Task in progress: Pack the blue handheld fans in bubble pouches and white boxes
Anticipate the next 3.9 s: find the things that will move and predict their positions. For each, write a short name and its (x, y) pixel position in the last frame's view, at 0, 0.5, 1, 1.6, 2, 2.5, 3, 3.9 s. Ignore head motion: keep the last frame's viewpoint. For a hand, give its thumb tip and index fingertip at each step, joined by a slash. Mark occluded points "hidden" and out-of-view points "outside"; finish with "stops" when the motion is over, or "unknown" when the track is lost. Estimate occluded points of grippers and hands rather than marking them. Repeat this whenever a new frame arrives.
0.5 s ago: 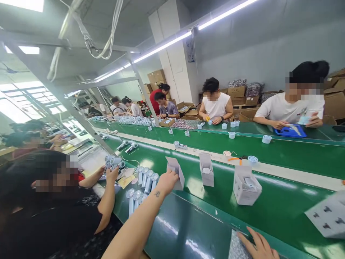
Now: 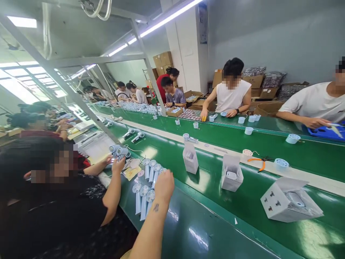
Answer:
blue handheld fan: (162, 175) (185, 221) outside outside outside outside outside hidden
left hand: (171, 179)/(173, 177) (189, 227)/(189, 237) outside outside outside outside outside unknown

